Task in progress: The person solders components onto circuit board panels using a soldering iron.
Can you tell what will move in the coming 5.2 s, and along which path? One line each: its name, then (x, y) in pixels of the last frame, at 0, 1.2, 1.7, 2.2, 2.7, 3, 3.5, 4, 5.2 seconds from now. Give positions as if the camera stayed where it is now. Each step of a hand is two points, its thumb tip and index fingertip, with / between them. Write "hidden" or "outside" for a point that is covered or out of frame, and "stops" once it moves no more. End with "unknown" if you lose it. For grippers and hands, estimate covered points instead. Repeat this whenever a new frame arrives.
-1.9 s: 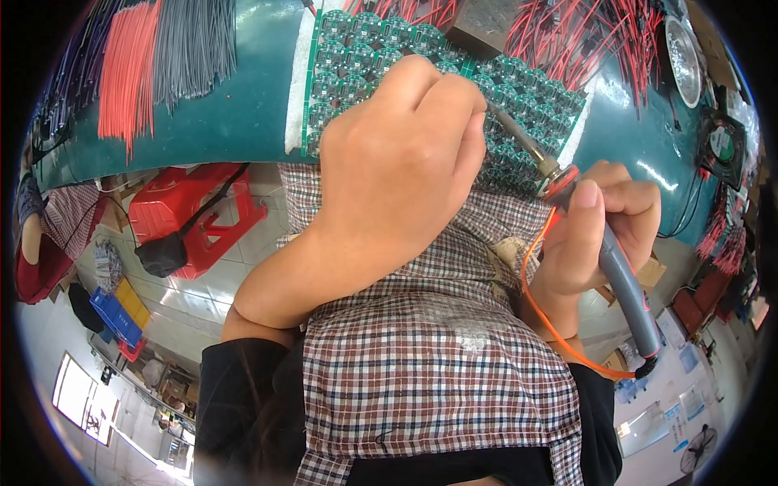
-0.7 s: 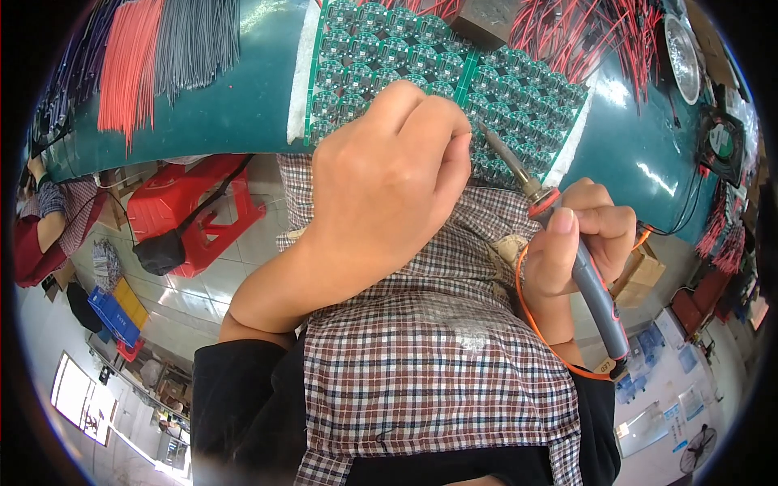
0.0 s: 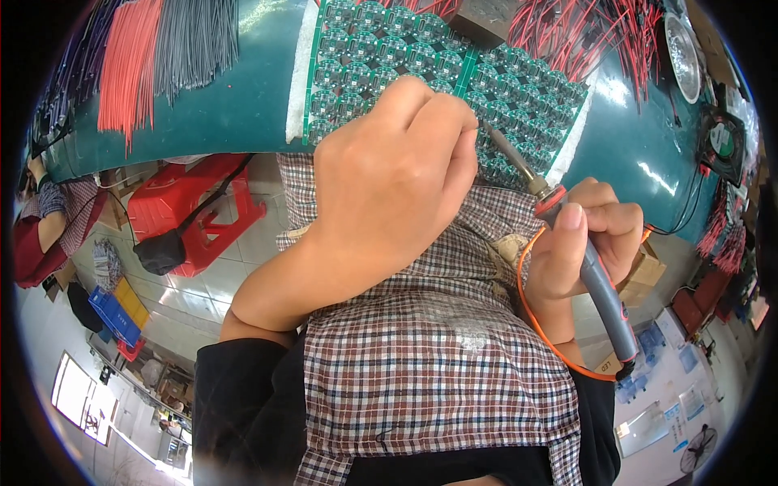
gray soldering iron with orange cord: (571, 231) (552, 249) (557, 255) (555, 246) (556, 244) (552, 267) (540, 266) stops
thin solder wire: (479, 123) (465, 148) (465, 149) (469, 145) (474, 148) (456, 169) stops
left hand: (455, 132)/(460, 127) (442, 163)/(441, 161) (446, 164)/(447, 160) (449, 163)/(447, 160) (451, 154)/(454, 149) (427, 172)/(435, 167) (429, 178)/(431, 173) (435, 178)/(436, 175) (439, 182)/(437, 181)
right hand: (560, 205)/(588, 221) (542, 229)/(568, 241) (546, 233)/(574, 247) (547, 225)/(574, 240) (544, 221)/(574, 234) (549, 251)/(568, 261) (522, 244)/(553, 254) (522, 245)/(553, 254) (539, 243)/(558, 256)

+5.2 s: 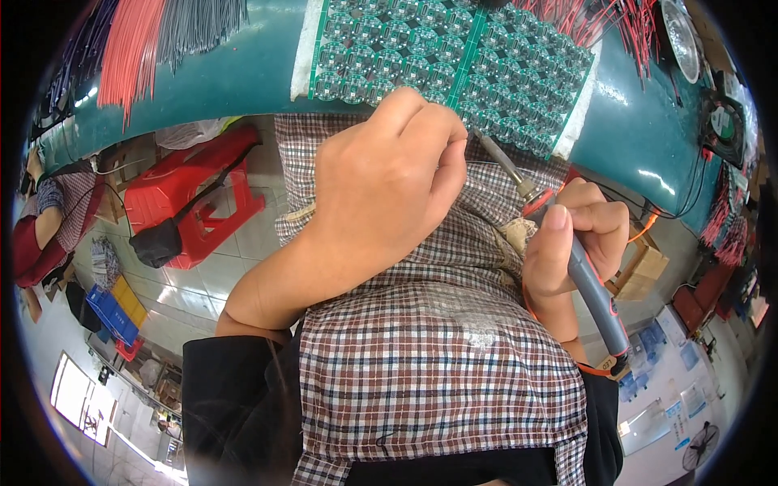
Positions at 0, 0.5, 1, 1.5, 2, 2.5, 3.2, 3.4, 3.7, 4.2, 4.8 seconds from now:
gray soldering iron with orange cord: (560, 231) (569, 247) (567, 243) (572, 246) (571, 237) (578, 242) (578, 218) (579, 218) (581, 222) (583, 217) (594, 225)
thin solder wire: (469, 134) (480, 144) (483, 141) (487, 141) (486, 138) (489, 138) (491, 116) (492, 118) (494, 118) (496, 118) (497, 112)
left hand: (448, 149)/(447, 146) (455, 154)/(458, 150) (460, 149)/(464, 145) (468, 148)/(472, 143) (468, 143)/(470, 140) (470, 147)/(472, 145) (470, 125)/(473, 118) (471, 126)/(475, 120) (475, 125)/(479, 119) (473, 125)/(479, 121) (474, 118)/(480, 113)
right hand: (556, 208)/(575, 223) (560, 227)/(586, 239) (564, 217)/(579, 233) (561, 222)/(587, 233) (559, 212)/(584, 227) (568, 218)/(593, 233) (565, 193)/(595, 208) (567, 193)/(593, 208) (570, 198)/(596, 214) (583, 192)/(594, 214) (599, 201)/(608, 223)

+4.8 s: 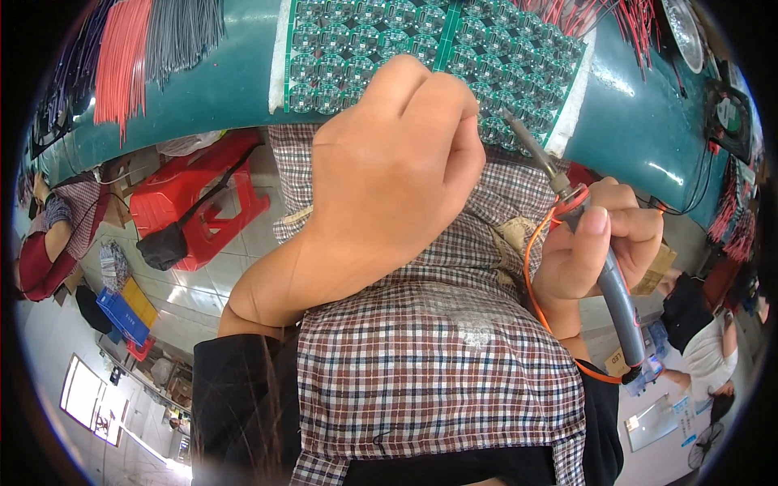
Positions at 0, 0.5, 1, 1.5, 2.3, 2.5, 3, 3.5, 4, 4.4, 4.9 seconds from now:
gray soldering iron with orange cord: (588, 231) (586, 205) (594, 208) (596, 201) (607, 186) (603, 180) (612, 187) (612, 176) (628, 186) (621, 163) hidden
thin solder wire: (483, 112) (487, 92) (494, 94) (497, 91) (494, 70) (494, 69) (502, 69) (502, 67) (503, 63) (504, 43) (506, 41)
left hand: (458, 119)/(463, 114) (463, 99)/(466, 95) (469, 102)/(474, 96) (478, 98)/(480, 90) (467, 79)/(470, 74) (469, 79)/(470, 73) (476, 80)/(481, 72) (479, 78)/(482, 73) (480, 71)/(486, 64) (477, 54)/(483, 45) (479, 50)/(485, 42)
right hand: (594, 205)/(605, 228) (576, 176)/(603, 192) (596, 179)/(608, 203) (594, 165)/(608, 190) (604, 150)/(618, 176) (600, 146)/(616, 170) (611, 154)/(624, 180) (611, 139)/(625, 166) (624, 149)/(644, 173) (612, 127)/(636, 152) unknown

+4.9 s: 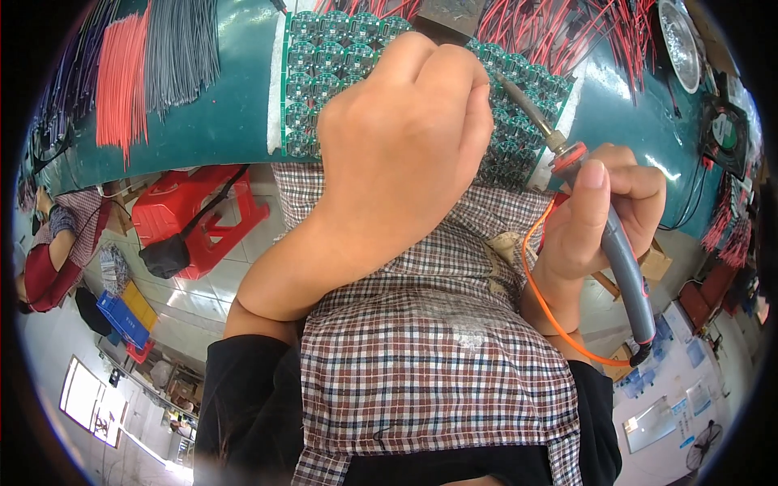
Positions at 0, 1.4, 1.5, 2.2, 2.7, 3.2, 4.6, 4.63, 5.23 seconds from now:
gray soldering iron with orange cord: hidden (621, 214) (617, 216) (607, 203) (612, 207) (612, 199) (596, 227) stops
thin solder wire: (491, 80) (499, 90) (508, 98) (514, 91) (517, 91) (518, 90) (506, 117) stops
left hand: (465, 89)/(470, 82) (474, 98)/(476, 92) (479, 103)/(483, 99) (490, 98)/(491, 92) (490, 97)/(495, 92) (493, 94)/(497, 91) (488, 128)/(493, 119) stops

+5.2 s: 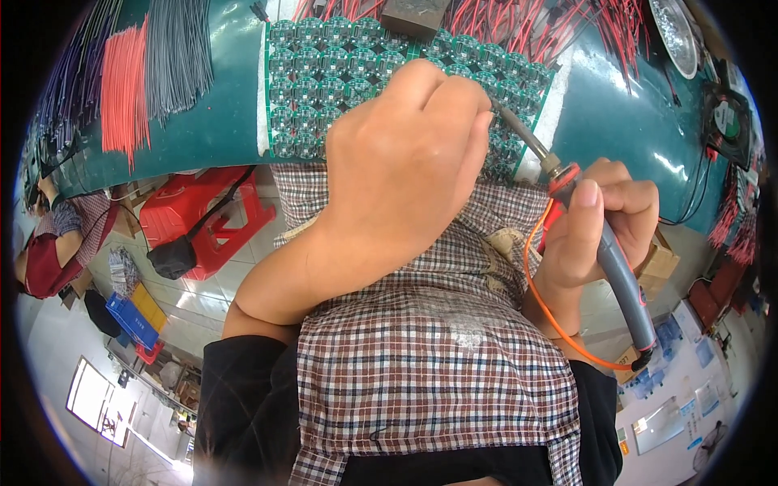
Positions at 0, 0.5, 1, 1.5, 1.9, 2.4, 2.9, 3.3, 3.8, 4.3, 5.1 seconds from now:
gray soldering iron with orange cord: (587, 213) (571, 241) (567, 234) (572, 235) (571, 232) (561, 261) (554, 250) (551, 249) (558, 254) (557, 249) (544, 274)
thin solder wire: (492, 108) (471, 136) (475, 134) (479, 133) (480, 133) (463, 160) (465, 158) (464, 157) (470, 155) (472, 153) (456, 175)
left hand: (471, 117)/(470, 113) (448, 155)/(450, 149) (452, 144)/(458, 137) (457, 143)/(464, 137) (459, 140)/(465, 134) (440, 172)/(442, 167) (441, 175)/(442, 171) (443, 173)/(443, 170) (452, 172)/(449, 167) (452, 161)/(457, 156) (431, 185)/(437, 181)
right hand: (580, 182)/(604, 201) (562, 219)/(588, 232) (557, 209)/(582, 225) (570, 212)/(585, 230) (560, 203)/(586, 219) (555, 236)/(580, 249) (550, 229)/(566, 246) (548, 229)/(567, 244) (547, 231)/(571, 245) (544, 226)/(572, 239) (533, 253)/(560, 262)

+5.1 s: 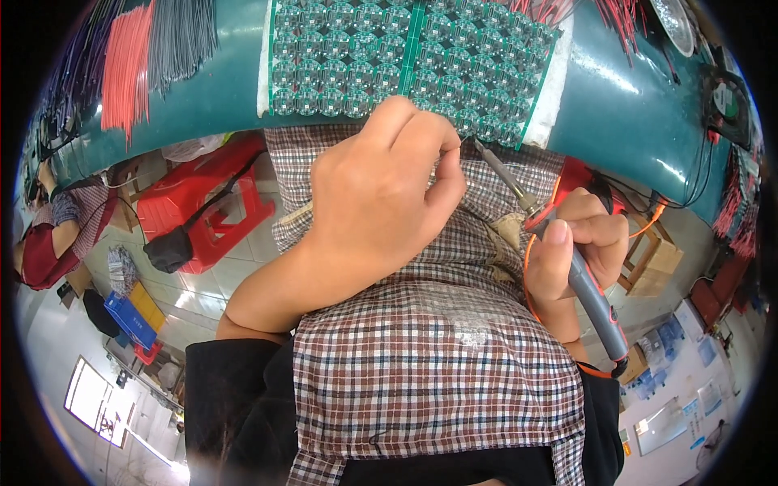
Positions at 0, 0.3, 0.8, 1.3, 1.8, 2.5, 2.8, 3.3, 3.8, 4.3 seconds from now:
gray soldering iron with orange cord: (560, 245) (556, 237) (558, 238) (560, 240) (559, 234) (570, 246) (568, 239) (567, 239) (572, 238) (575, 234)
thin solder wire: (463, 142) (463, 143) (467, 142) (468, 140) (468, 139) (483, 144) (485, 143) (487, 146) stops

